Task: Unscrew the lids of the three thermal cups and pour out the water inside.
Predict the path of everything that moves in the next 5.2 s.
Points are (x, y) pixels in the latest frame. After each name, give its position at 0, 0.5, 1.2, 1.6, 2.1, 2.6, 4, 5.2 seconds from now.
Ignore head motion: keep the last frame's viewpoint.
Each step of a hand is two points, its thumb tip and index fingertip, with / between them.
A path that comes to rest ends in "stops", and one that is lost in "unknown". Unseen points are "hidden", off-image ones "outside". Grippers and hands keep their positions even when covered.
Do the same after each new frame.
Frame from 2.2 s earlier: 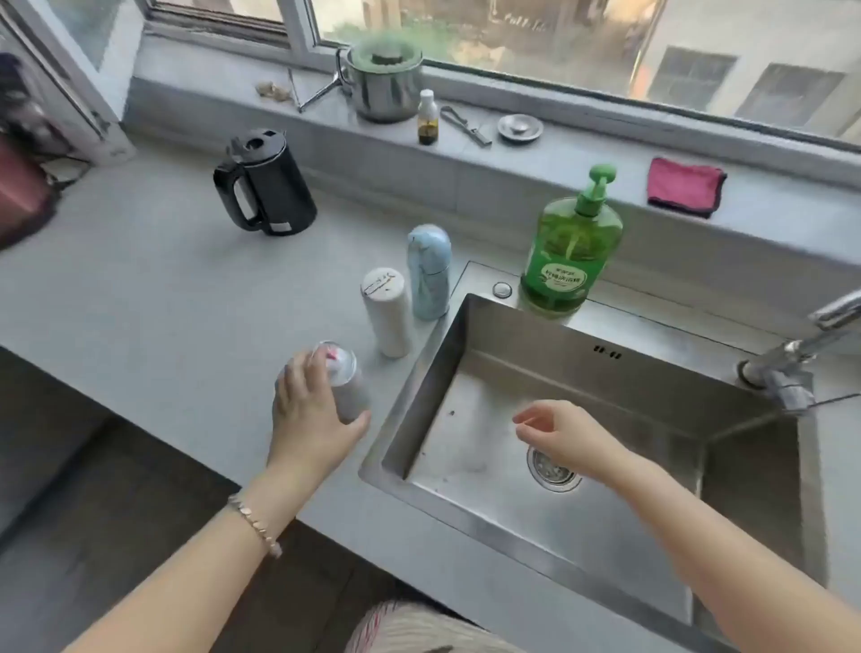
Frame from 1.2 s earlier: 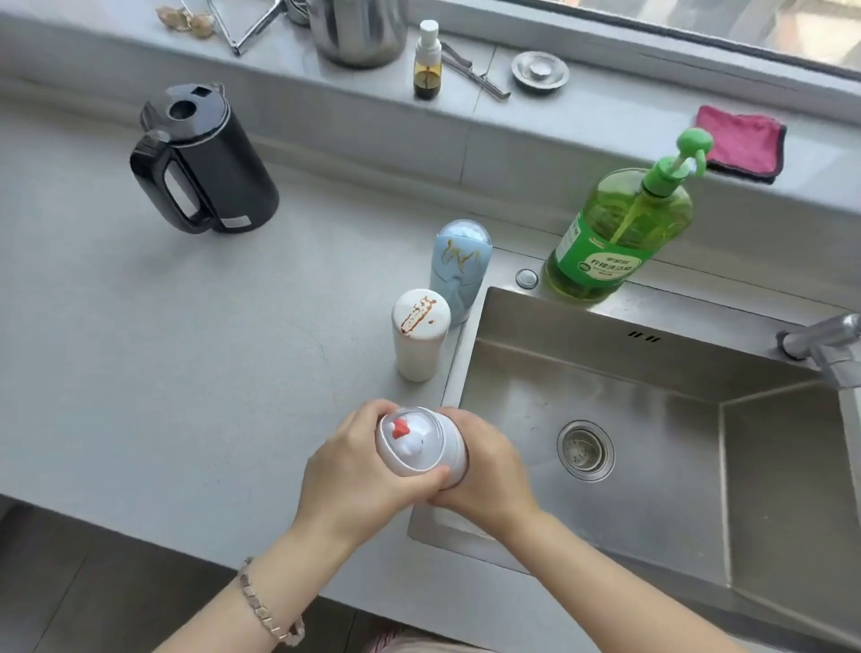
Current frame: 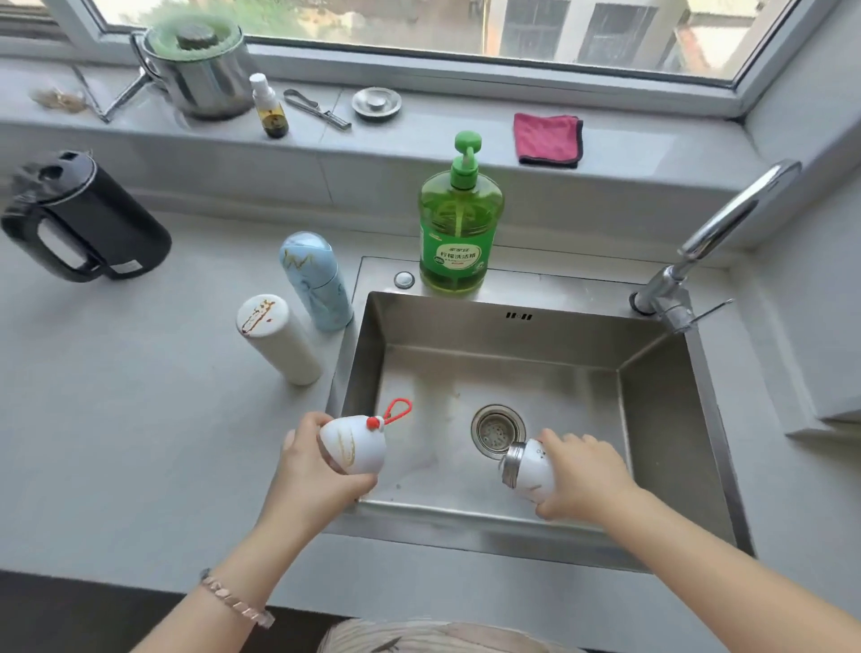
white patterned thermal cup: (535, 470) (543, 466) (279, 437) stops
white domed lid with red loop: (352, 444) (271, 466) (214, 443) (214, 474) stops
plain white thermal cup: (287, 350) (287, 350) (287, 350) (287, 350) (298, 355) hidden (519, 471) (407, 383)
flat white lid with brown markings: (262, 316) (262, 316) (262, 316) (262, 316) (286, 324) (431, 428) (478, 461) (200, 361)
left hand: (373, 478)/(347, 430) (283, 499)/(257, 456) (227, 459)/(189, 442) (235, 489)/(195, 441) (222, 384)/(191, 307) (471, 478)/(448, 341) (482, 490)/(500, 421) (229, 373)/(200, 340)
right hand: (538, 498)/(544, 446) (538, 489)/(540, 440) (262, 468)/(271, 414) (298, 382)/(327, 327) (267, 369)/(284, 319) (402, 487)/(412, 406) (500, 500)/(482, 440) (396, 425)/(401, 372)

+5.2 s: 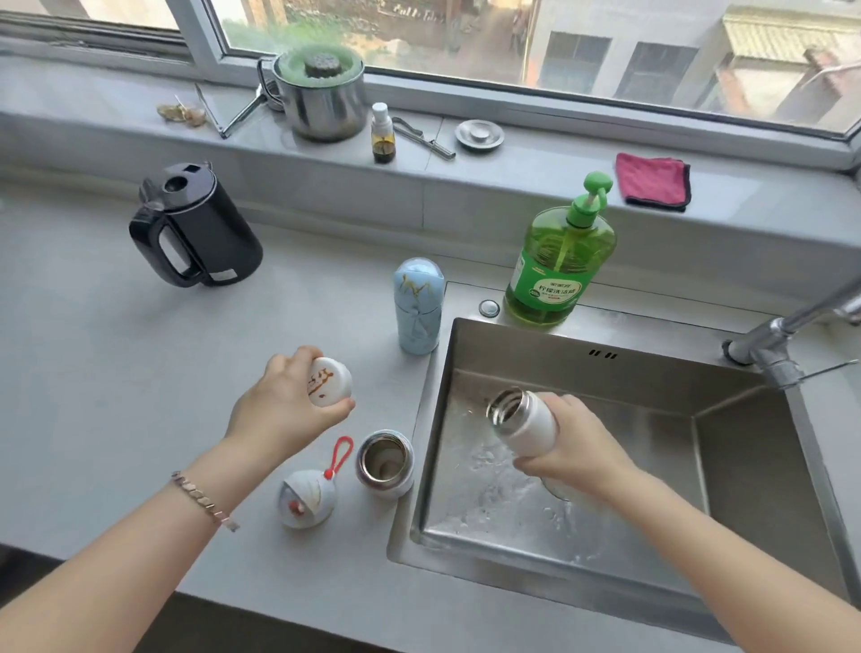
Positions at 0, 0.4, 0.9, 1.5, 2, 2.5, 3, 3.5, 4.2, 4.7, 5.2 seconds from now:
plain white thermal cup: (525, 421) (401, 370) (398, 380) stops
flat white lid with brown markings: (327, 381) (324, 387) (343, 407) (337, 410) stops
light blue thermal cup: (418, 322) (418, 322) (418, 322) (468, 340) (570, 395) (728, 481) (719, 510) (634, 484) (623, 467) (421, 315) (414, 337)
light blue domed lid: (418, 283) (418, 283) (418, 283) (462, 288) (663, 445) (714, 437) (737, 494) (481, 390) (416, 383) (297, 318) (367, 332)
left hand: (353, 395)/(324, 359) (342, 397)/(323, 366) (352, 419)/(345, 380) (384, 302)/(379, 250) (666, 513)/(676, 401) (779, 529)/(781, 339) (707, 529)/(738, 431) (500, 411)/(467, 342) (443, 401)/(410, 334) (318, 329)/(287, 298) (382, 346)/(359, 321)
right hand: (514, 464)/(517, 409) (377, 401)/(391, 354) (424, 365)/(456, 314) (449, 338)/(459, 301) (633, 535)/(612, 424) (680, 510)/(715, 419) (684, 559)/(698, 461) (648, 520)/(637, 462) (619, 502)/(617, 442) (397, 340)/(419, 306) (437, 371)/(435, 336)

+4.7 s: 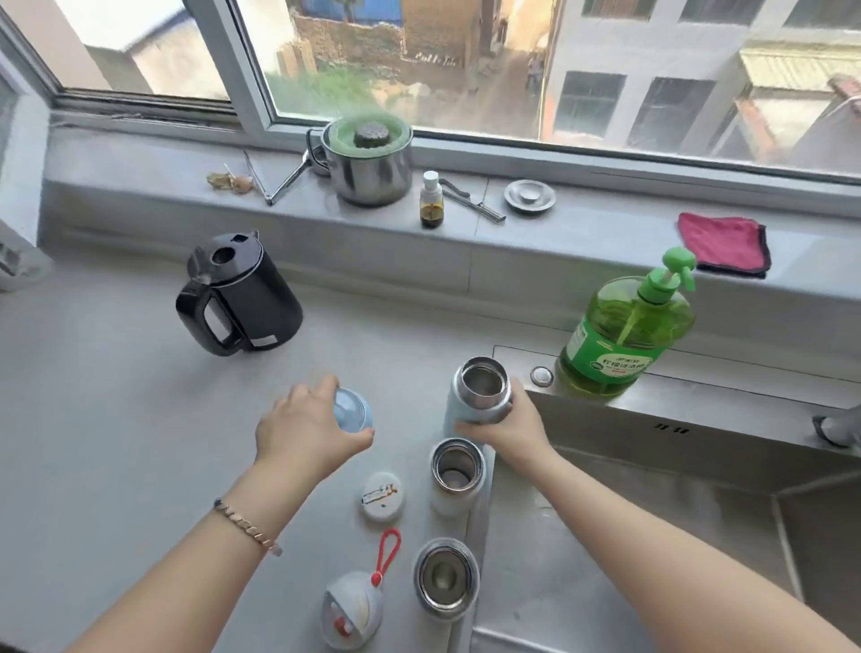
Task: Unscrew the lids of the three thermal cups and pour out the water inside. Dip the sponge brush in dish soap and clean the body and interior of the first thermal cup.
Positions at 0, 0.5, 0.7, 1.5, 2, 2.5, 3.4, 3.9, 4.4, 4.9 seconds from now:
light blue thermal cup: (478, 397) (473, 416) stops
light blue domed lid: (350, 411) (415, 411) (424, 405) hidden hidden hidden (439, 414) stops
yellow sponge brush with blue handle: hidden hidden hidden hidden hidden hidden (821, 559) (737, 404) (725, 334) (720, 344)
left hand: (370, 420)/(337, 383) (431, 424)/(405, 393) (432, 424)/(411, 381) outside outside outside (734, 541)/(762, 549) (689, 289)/(689, 278) (695, 251)/(669, 272) (692, 248)/(677, 262)
right hand: (454, 430)/(477, 388) (494, 458)/(488, 414) (534, 479)/(522, 445) outside unknown

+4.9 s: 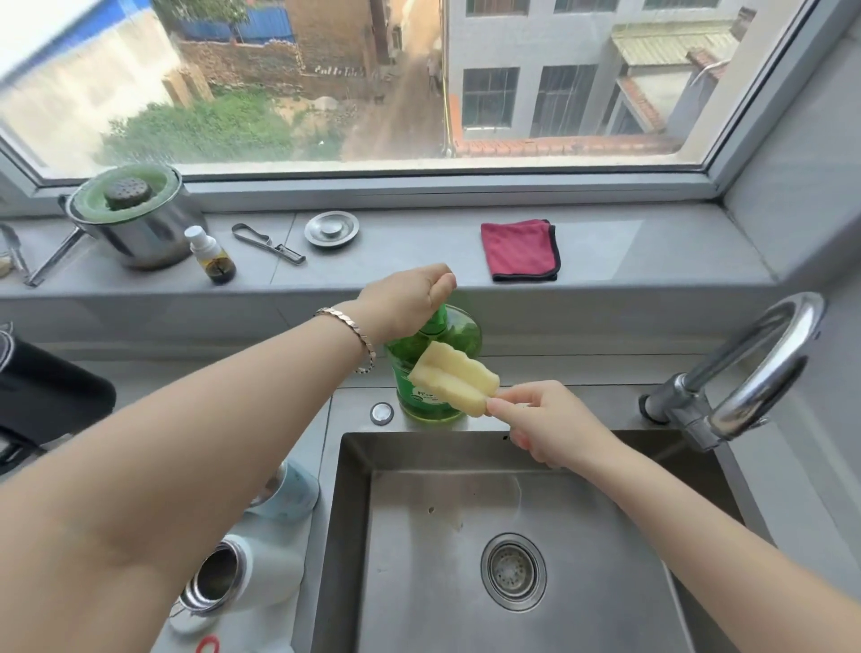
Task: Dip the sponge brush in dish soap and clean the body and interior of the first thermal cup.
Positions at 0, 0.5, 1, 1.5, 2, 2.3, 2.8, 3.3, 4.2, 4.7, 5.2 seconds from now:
white patterned thermal cup: outside outside outside outside outside outside outside outside (458, 598) (479, 587) (471, 591)
yellow sponge brush with blue handle: (460, 382) (455, 388) (478, 407) (505, 553) (566, 617) (575, 619) (563, 615) (526, 566) (432, 645) (511, 632) (516, 616)
left hand: (448, 275)/(450, 287) (448, 272)/(457, 278) (431, 284)/(407, 254) outside outside outside outside outside outside (454, 641)/(484, 640) (451, 629)/(477, 634)
right hand: (486, 396)/(475, 408) (480, 405)/(471, 421) (491, 433)/(476, 446) (489, 586)/(480, 572) (600, 508)/(561, 548) (582, 514)/(575, 542) (567, 525)/(569, 560) (516, 622)/(500, 614) outside outside/(545, 652) outside/(560, 629)

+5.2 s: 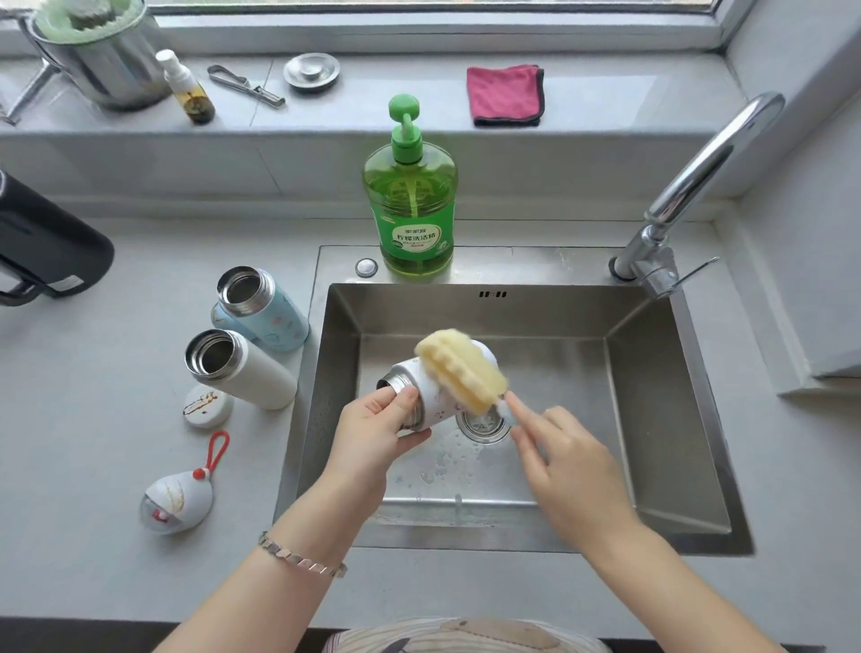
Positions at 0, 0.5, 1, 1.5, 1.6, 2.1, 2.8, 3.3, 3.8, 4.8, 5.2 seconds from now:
white patterned thermal cup: (437, 386) (425, 395) (416, 405) (422, 416) (416, 415) (421, 395) (422, 384) (459, 416) (411, 390) (430, 389) (435, 371)
yellow sponge brush with blue handle: (465, 374) (437, 378) (458, 381) (470, 385) (458, 386) (470, 374) (510, 351) (516, 329) (452, 369) (490, 348) (438, 389)
left hand: (413, 386)/(433, 388) (404, 415)/(417, 427) (389, 431)/(401, 443) (396, 434)/(402, 455) (381, 411)/(400, 425) (382, 382)/(396, 395) (378, 371)/(392, 387) (415, 381)/(435, 401) (398, 411)/(410, 399) (413, 411)/(430, 400) (393, 376)/(412, 393)
right hand: (518, 419)/(502, 391) (493, 422)/(470, 400) (504, 422)/(470, 424) (511, 420)/(480, 419) (498, 435)/(468, 433) (503, 443)/(482, 418) (537, 407)/(521, 390) (486, 416)/(492, 396) (488, 444)/(460, 413) (517, 414)/(500, 423) (488, 445)/(471, 428)

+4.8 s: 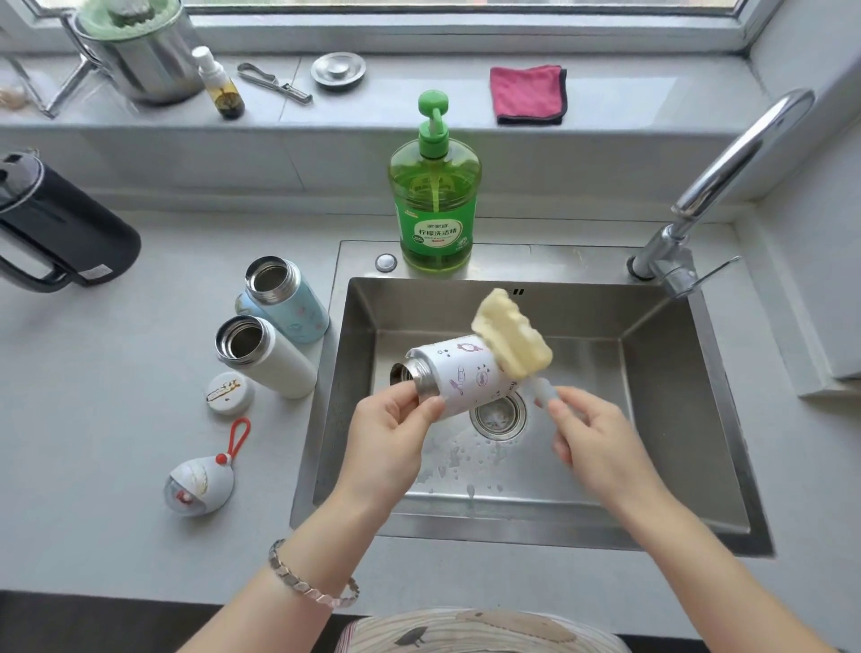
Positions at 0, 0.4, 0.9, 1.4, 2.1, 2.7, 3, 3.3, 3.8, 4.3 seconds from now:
white patterned thermal cup: (457, 376) (462, 359) (463, 351) (463, 355) (480, 415) (451, 389) (445, 376) (445, 375) (442, 381) (432, 380)
yellow sponge brush with blue handle: (515, 338) (463, 377) (463, 384) (465, 388) (533, 330) (478, 358) (510, 343) (517, 350) (512, 348) (499, 348)
left hand: (440, 397)/(458, 386) (420, 363)/(439, 379) (415, 354)/(429, 368) (420, 356)/(434, 373) (430, 374)/(452, 394) (410, 369)/(435, 390) (401, 363)/(426, 380) (384, 361)/(415, 373) (396, 363)/(424, 383) (385, 363)/(419, 380)
right hand: (541, 403)/(524, 412) (513, 432)/(496, 416) (517, 434)/(500, 420) (510, 443)/(496, 433) (515, 440)/(508, 397) (519, 416)/(496, 386) (541, 413)/(522, 376) (548, 409)/(536, 376) (545, 420)/(522, 386) (539, 419)/(511, 386)

